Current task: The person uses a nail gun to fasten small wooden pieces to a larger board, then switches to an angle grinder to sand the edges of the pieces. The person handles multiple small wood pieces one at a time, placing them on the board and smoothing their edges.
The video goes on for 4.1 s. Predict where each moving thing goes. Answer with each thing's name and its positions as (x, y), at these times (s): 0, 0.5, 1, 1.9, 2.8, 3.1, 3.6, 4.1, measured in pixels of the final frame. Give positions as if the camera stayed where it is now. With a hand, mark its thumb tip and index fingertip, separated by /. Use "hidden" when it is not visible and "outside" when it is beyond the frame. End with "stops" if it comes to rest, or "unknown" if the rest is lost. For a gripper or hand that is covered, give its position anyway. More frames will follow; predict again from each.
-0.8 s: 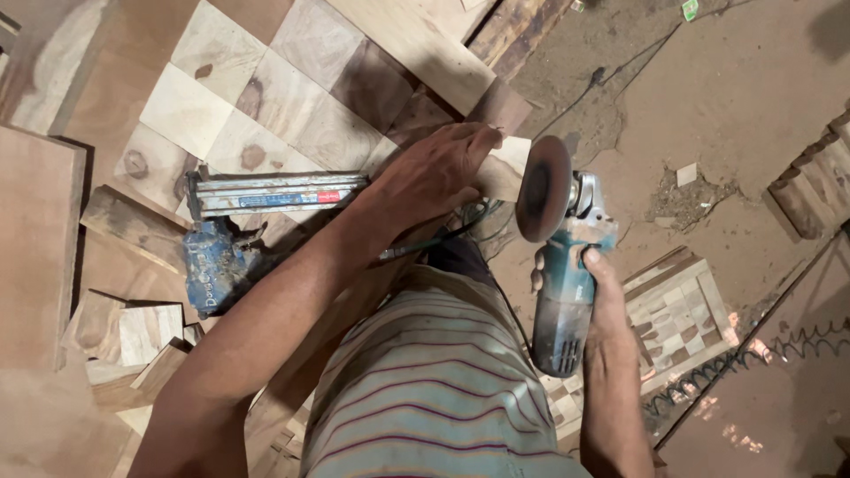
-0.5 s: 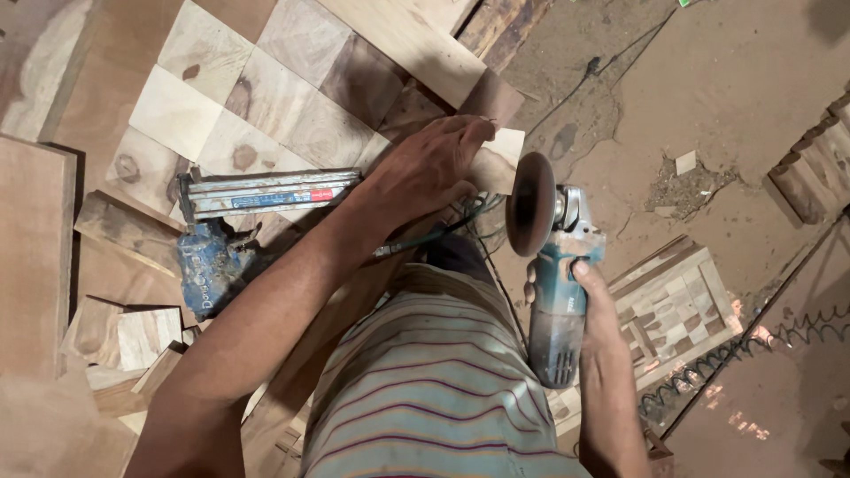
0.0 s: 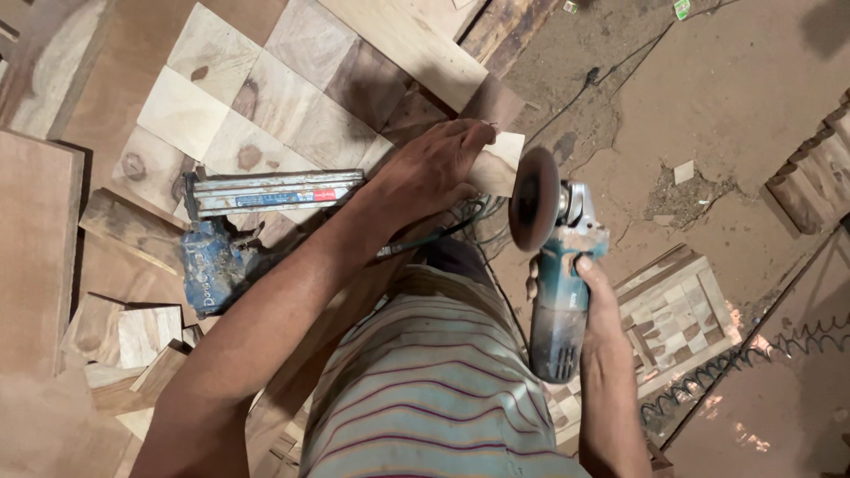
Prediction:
teal angle grinder with sanding disc: (563, 266) (565, 252) (562, 253) (563, 269) (587, 267) (591, 263) (623, 265) (479, 248)
small pale square wood piece with dark grain patch: (497, 165) (497, 162) (498, 161) (496, 167) outside outside (99, 193) (99, 193)
left hand: (477, 193)/(491, 137) (473, 187)/(489, 138) (475, 189)/(490, 135) (490, 194)/(503, 136) outside outside outside (457, 348)/(448, 287)
right hand: (581, 261)/(547, 250) (585, 245)/(548, 234) (583, 249)/(547, 239) (590, 262)/(555, 243) (613, 270)/(570, 243) (619, 261)/(578, 244) (631, 273)/(595, 238) (484, 284)/(453, 237)

